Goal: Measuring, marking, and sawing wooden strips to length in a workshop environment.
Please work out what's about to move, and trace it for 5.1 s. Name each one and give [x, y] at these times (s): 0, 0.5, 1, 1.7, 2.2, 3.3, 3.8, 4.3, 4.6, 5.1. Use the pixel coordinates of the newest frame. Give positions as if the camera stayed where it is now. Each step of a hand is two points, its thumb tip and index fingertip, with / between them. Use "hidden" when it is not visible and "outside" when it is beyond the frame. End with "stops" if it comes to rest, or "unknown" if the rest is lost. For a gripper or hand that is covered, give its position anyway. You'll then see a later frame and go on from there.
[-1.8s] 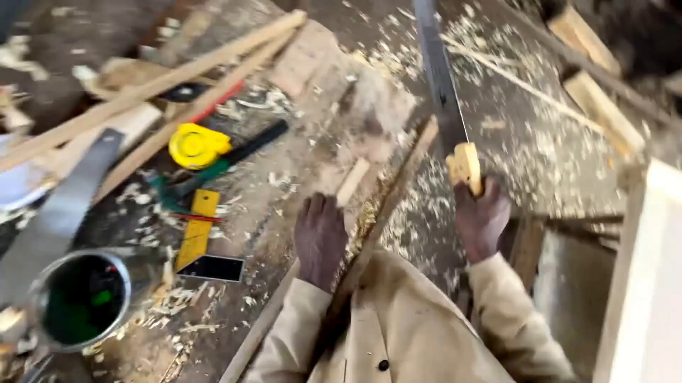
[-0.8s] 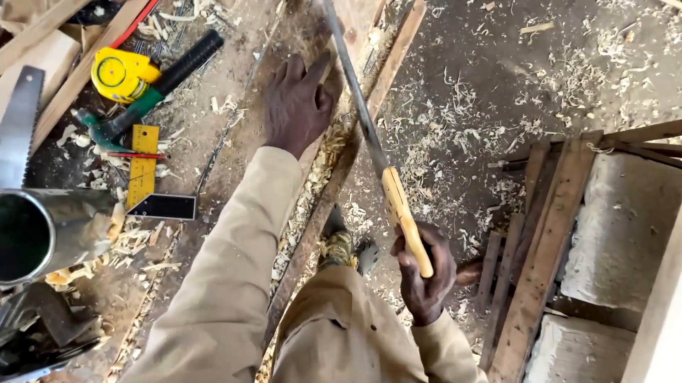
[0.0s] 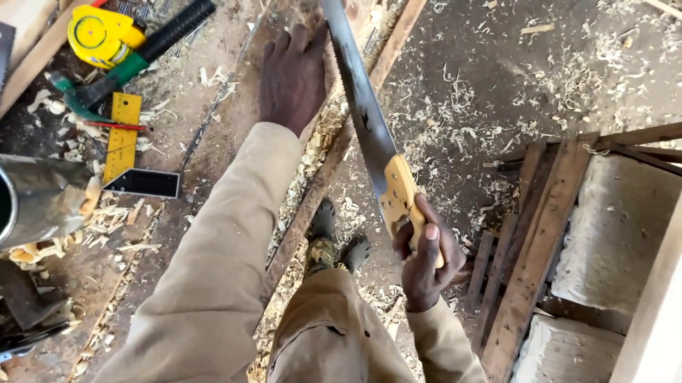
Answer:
hand saw with wooden handle: [369, 122] [366, 106] [363, 104] [371, 149] [369, 138] [338, 55] [325, 53] [322, 74] [351, 164] [317, 59]
long thin wooden strip: [309, 133] [310, 132] [308, 134] [309, 134] [312, 133] hidden hidden outside outside outside
left hand: [307, 61]/[323, 22] [312, 54]/[324, 22] [310, 57]/[323, 21] [314, 59]/[321, 22] [322, 52]/[326, 23] [312, 53]/[318, 42] [311, 66]/[319, 46] [316, 61]/[321, 41] [314, 56]/[317, 46] [319, 58]/[325, 50]
right hand: [434, 230]/[416, 202] [429, 215]/[412, 192] [405, 201]/[423, 196] [437, 277]/[425, 251] [417, 265]/[419, 246] [385, 141]/[373, 112] [375, 138]/[367, 114] [382, 163]/[377, 146] [397, 286]/[399, 263] [370, 160]/[365, 132]

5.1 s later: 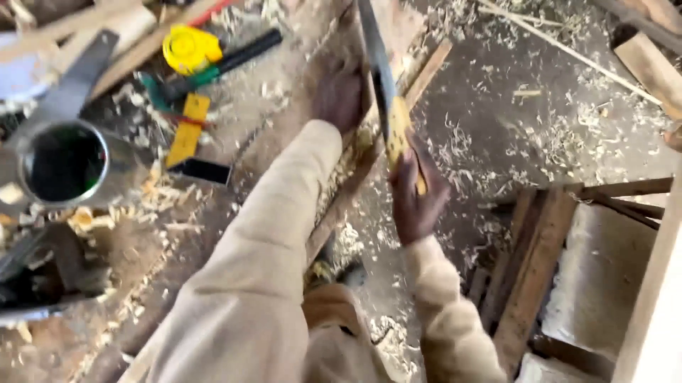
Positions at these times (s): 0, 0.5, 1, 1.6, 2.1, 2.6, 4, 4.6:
hand saw with wooden handle: [382, 74] [382, 69] [389, 114] [386, 110] [392, 154] [394, 176] [400, 68] [390, 66]
long thin wooden strip: [141, 364] [135, 379] [136, 367] [135, 373] [138, 365] [126, 371] [324, 181] [312, 189]
left hand: [365, 81]/[368, 77] [363, 82]/[370, 74] [360, 82]/[371, 71] [363, 86]/[368, 88] [357, 80]/[366, 67] [367, 76]/[368, 63] [364, 83]/[367, 71] [357, 89]/[357, 61]
right hand: [413, 157]/[411, 135] [414, 134]/[406, 115] [420, 203]/[422, 190] [413, 194]/[420, 182] [441, 259]/[432, 245] [436, 294]/[432, 275] [427, 153]/[425, 134] [415, 165]/[417, 146]

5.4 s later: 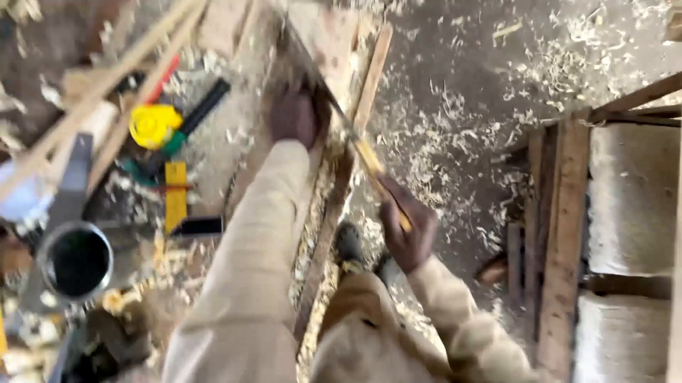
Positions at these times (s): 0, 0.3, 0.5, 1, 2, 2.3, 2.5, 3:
hand saw with wooden handle: [332, 106] [384, 190] [356, 180] [88, 140] [81, 153] stops
long thin wooden strip: [309, 191] [317, 184] outside [204, 340] [205, 367] [271, 219] [288, 208] [281, 205]
yellow tape measure: [155, 124] [155, 124] [155, 124] [155, 124] [155, 124] [155, 124] [158, 125] [205, 128]
red pencil: [170, 187] [170, 187] [170, 187] [170, 187] [250, 114] [322, 133] [315, 139] [373, 45]
left hand: [317, 109]/[316, 95] [322, 103]/[314, 83] [317, 103]/[310, 90] [213, 373]/[197, 377] [210, 172]/[196, 150] [217, 152]/[208, 159] [178, 116]/[156, 106] [186, 114]/[174, 102]
right hand: [391, 203]/[385, 184] [449, 296]/[444, 271] [432, 292]/[430, 260] [198, 209]/[179, 197] [220, 132]/[221, 134] [292, 146]/[286, 136] [303, 148]/[289, 139] [342, 44]/[340, 37]

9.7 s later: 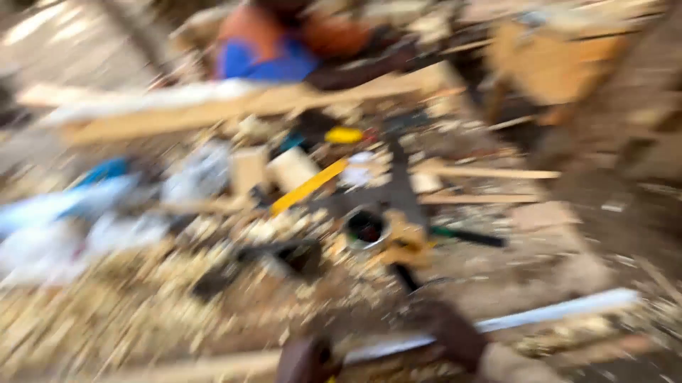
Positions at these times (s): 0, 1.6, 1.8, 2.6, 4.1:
yellow tape measure: [328, 378] outside outside outside hidden
left hand: [340, 360]/[324, 361] [207, 354]/[193, 360] [204, 354]/[197, 359] [196, 357]/[190, 366] unknown

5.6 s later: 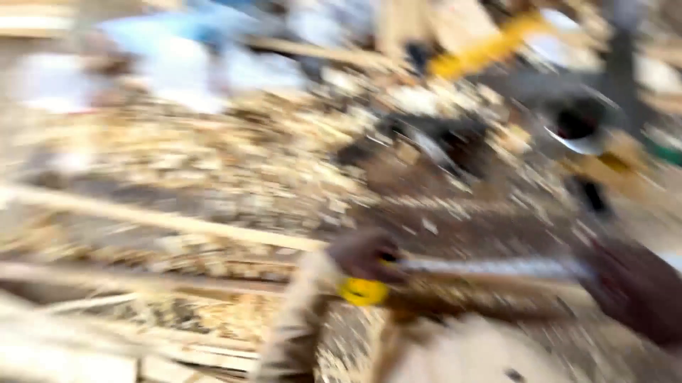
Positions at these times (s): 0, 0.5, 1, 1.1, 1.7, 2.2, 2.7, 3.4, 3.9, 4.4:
long thin wooden strip: [288, 242] [288, 242] [288, 242] [288, 242] [449, 261] [432, 261] [432, 261] [427, 261] [428, 261] [538, 278]
yellow tape measure: [364, 289] [340, 260] [298, 197] [295, 199] [292, 207] [292, 207] [292, 207] [292, 207] hidden hidden
small yellow try square with black handle: [589, 194] [589, 194] [589, 194] [589, 194] [616, 229] [526, 257] [525, 256] [526, 256] [527, 256] [534, 258]
red pencil: hidden hidden hidden hidden hidden [564, 271] [596, 277] [585, 277] [577, 287] [578, 295]
left hand: [402, 277]/[402, 268] [366, 248]/[370, 241] [313, 198]/[295, 185] [324, 230]/[317, 202] [451, 265]/[445, 253] [538, 313]/[545, 265] [539, 300]/[537, 272] [535, 298]/[536, 269] [534, 295]/[538, 269] [544, 300]/[545, 272]

